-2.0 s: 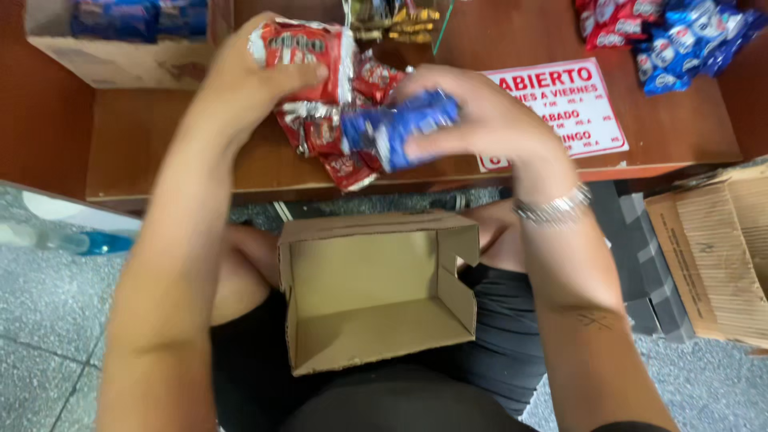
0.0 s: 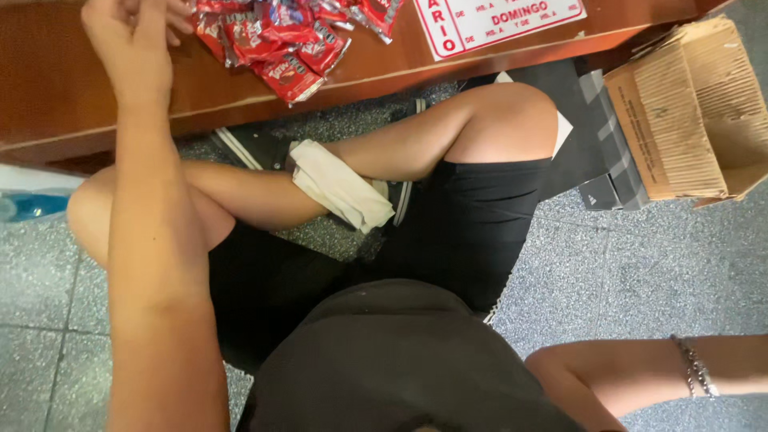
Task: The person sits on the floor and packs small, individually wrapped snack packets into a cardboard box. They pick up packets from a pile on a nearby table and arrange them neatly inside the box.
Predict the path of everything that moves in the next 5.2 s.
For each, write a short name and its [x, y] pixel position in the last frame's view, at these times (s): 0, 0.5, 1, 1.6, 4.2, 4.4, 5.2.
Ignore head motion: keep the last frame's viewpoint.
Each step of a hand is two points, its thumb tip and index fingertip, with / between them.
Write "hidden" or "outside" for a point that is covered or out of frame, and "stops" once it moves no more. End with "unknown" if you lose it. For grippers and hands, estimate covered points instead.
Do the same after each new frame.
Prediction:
small open cardboard box: hidden [613, 130] [333, 175] [332, 168] stops
dark blue snack packet: hidden hidden outside outside [396, 177] [396, 178] [391, 174]
blue snack packet: hidden [273, 18] [273, 18] outside hidden hidden outside
left hand: outside/[177, 18] [293, 89]/[296, 107] [146, 0]/[171, 26] outside [392, 187]/[380, 161] [390, 188]/[378, 156] [360, 266]/[361, 212]

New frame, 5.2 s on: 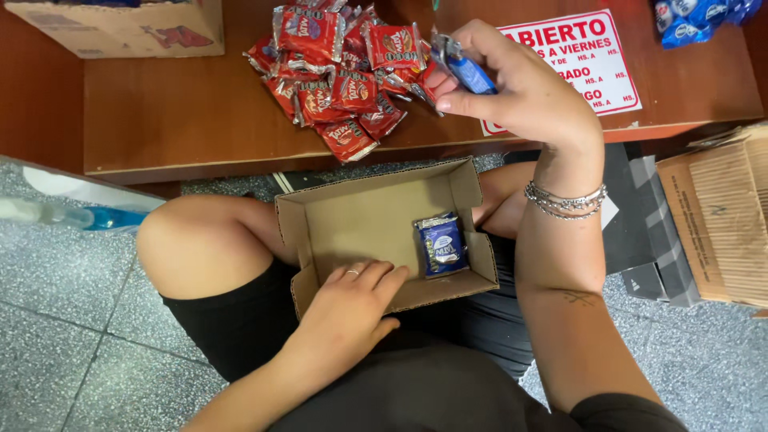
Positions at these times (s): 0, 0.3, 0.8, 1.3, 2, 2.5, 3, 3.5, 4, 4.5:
small open cardboard box: [386, 238] [386, 242] [391, 242] [391, 242] [391, 242] [391, 242] [391, 242] [391, 242] [394, 235] [376, 207]
blue snack packet: [464, 66] [479, 63] [481, 70] [486, 67] [476, 72] [477, 77] [437, 232] [438, 255] [442, 258] [417, 238]
left hand: [399, 333]/[408, 280] [402, 334]/[410, 289] [423, 274]/[429, 263] [430, 243]/[433, 232] [427, 290]/[431, 242] [437, 265]/[440, 240] [398, 210]/[420, 196] [428, 260]/[436, 232] [426, 261]/[421, 256] [388, 200]/[404, 181]
right hand: [441, 111]/[448, 78] [453, 109]/[463, 72] [456, 107]/[454, 85] [464, 101]/[457, 86] [457, 104]/[450, 88] [458, 111]/[468, 94] [440, 262]/[442, 195] [520, 172]/[516, 155] [470, 168]/[460, 160] [457, 143]/[449, 139]

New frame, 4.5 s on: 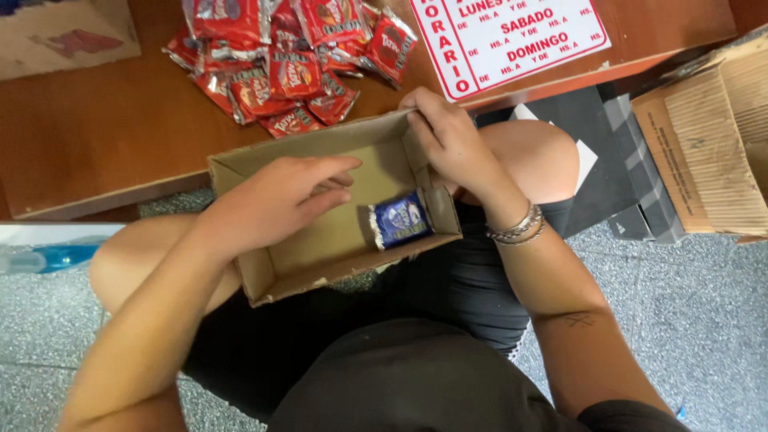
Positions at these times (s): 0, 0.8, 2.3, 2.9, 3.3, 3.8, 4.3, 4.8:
small open cardboard box: [336, 206] [354, 248] [339, 213] [343, 208] [349, 208] [353, 208] [351, 217] [346, 211]
red snack packet: [390, 46] [388, 43] [371, 164] [371, 185] [369, 174] [381, 174] [402, 182] [398, 183]
left hand: [344, 200]/[360, 175] [359, 295]/[378, 207] [363, 156]/[340, 150] [354, 197]/[362, 168] [376, 238]/[367, 217] [360, 195]/[356, 187] [378, 196]/[386, 168] [375, 193]/[386, 193]
right hand: [412, 121]/[403, 118] [385, 83]/[390, 36] [372, 191]/[372, 153] [406, 154]/[405, 133] [405, 153]/[407, 135] [409, 149]/[410, 133] [448, 129]/[430, 114] [413, 131]/[410, 120]

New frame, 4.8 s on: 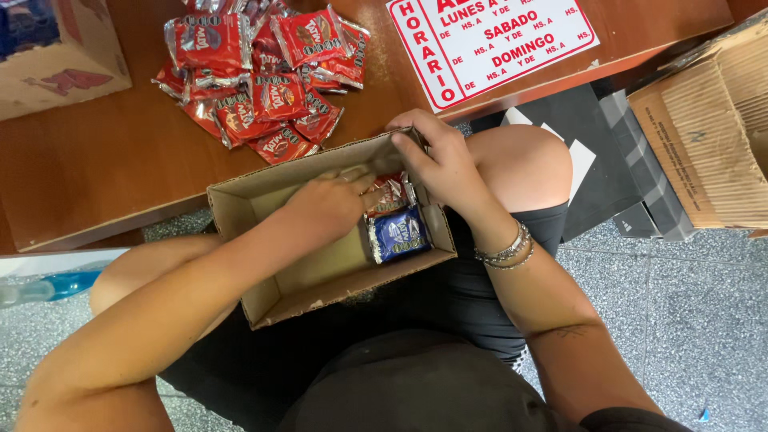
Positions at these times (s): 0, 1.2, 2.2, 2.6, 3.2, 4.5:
red snack packet: [310, 37] [310, 37] [320, 35] [389, 187] [398, 174] [385, 180]
left hand: [364, 206]/[377, 206] [369, 210]/[396, 211] [328, 67]/[324, 25] [386, 217]/[388, 181] [393, 205]/[385, 176] [329, 254]/[337, 249]
right hand: [394, 144]/[391, 133] [392, 135]/[386, 130] [397, 142]/[390, 150] [405, 147]/[382, 138] [399, 90]/[385, 98] [429, 92]/[421, 100]

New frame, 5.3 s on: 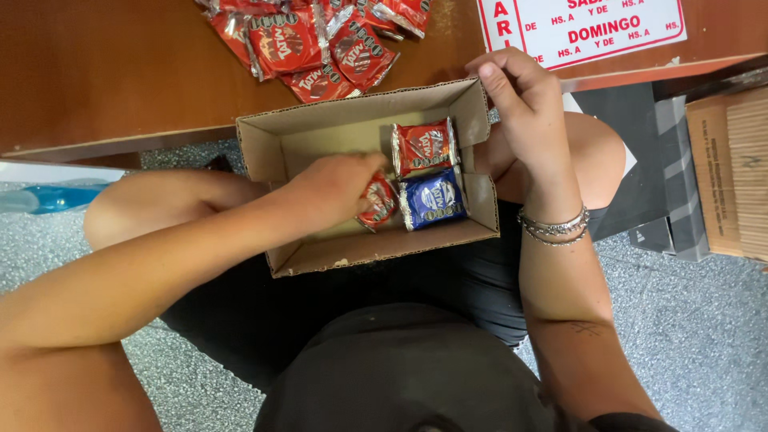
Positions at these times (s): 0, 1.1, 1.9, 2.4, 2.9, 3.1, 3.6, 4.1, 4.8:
red snack packet: [406, 12] [406, 12] outside outside [365, 166] [379, 159] [376, 173] [371, 184] [371, 184]
left hand: [370, 210]/[378, 179] [375, 192]/[374, 188] [433, 39]/outside [476, 35]/outside [352, 198]/[356, 160] [358, 182]/[375, 153] [351, 183]/[372, 169] outside [401, 23]/outside
right hand: [486, 73]/[472, 80] [506, 63]/[476, 74] [526, 57]/[502, 69] [536, 57]/[510, 72] [524, 60]/[500, 74] [522, 60]/[498, 74] [514, 64]/[492, 75] [520, 64]/[500, 78] [504, 77]/[500, 51]

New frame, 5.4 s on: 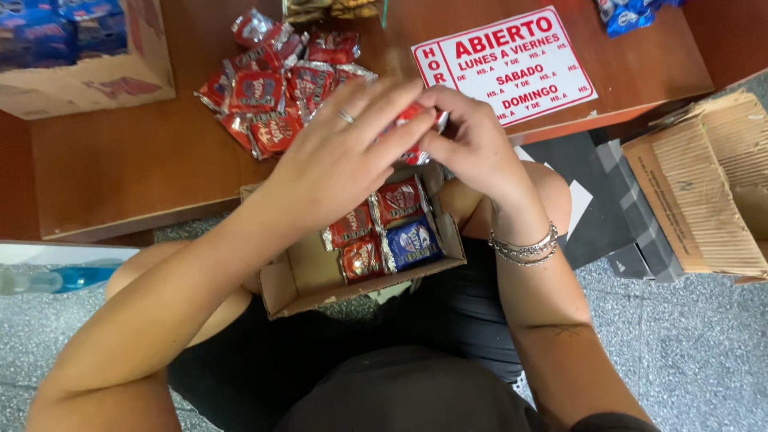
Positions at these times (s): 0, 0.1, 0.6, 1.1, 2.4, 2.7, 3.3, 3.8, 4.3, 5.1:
red snack packet: [410, 126] [416, 137] [413, 199] [400, 201] stops
red snack packet: [418, 146] [419, 160] [427, 129] [421, 123] [351, 219] [363, 220] [351, 222] stops
red snack packet: [275, 132] [275, 132] [275, 132] [275, 132] [275, 132] [275, 132] [290, 121] [336, 163] [394, 187] [375, 167]
left hand: [393, 163]/[424, 115] [397, 159]/[423, 128] [406, 226]/[409, 191] [397, 140]/[392, 134] [325, 243]/[338, 226] [343, 245]/[362, 212] [288, 145]/[293, 106] [340, 205]/[332, 159] [404, 217]/[424, 218] [374, 185]/[372, 135]
right hand: [420, 137]/[416, 125] [414, 150]/[412, 142] [471, 92]/[463, 94] [439, 150]/[416, 107] [464, 101]/[466, 78] [462, 102]/[461, 80] [477, 88]/[471, 80] [474, 90]/[470, 83] [415, 181]/[386, 157] [406, 166]/[400, 156]

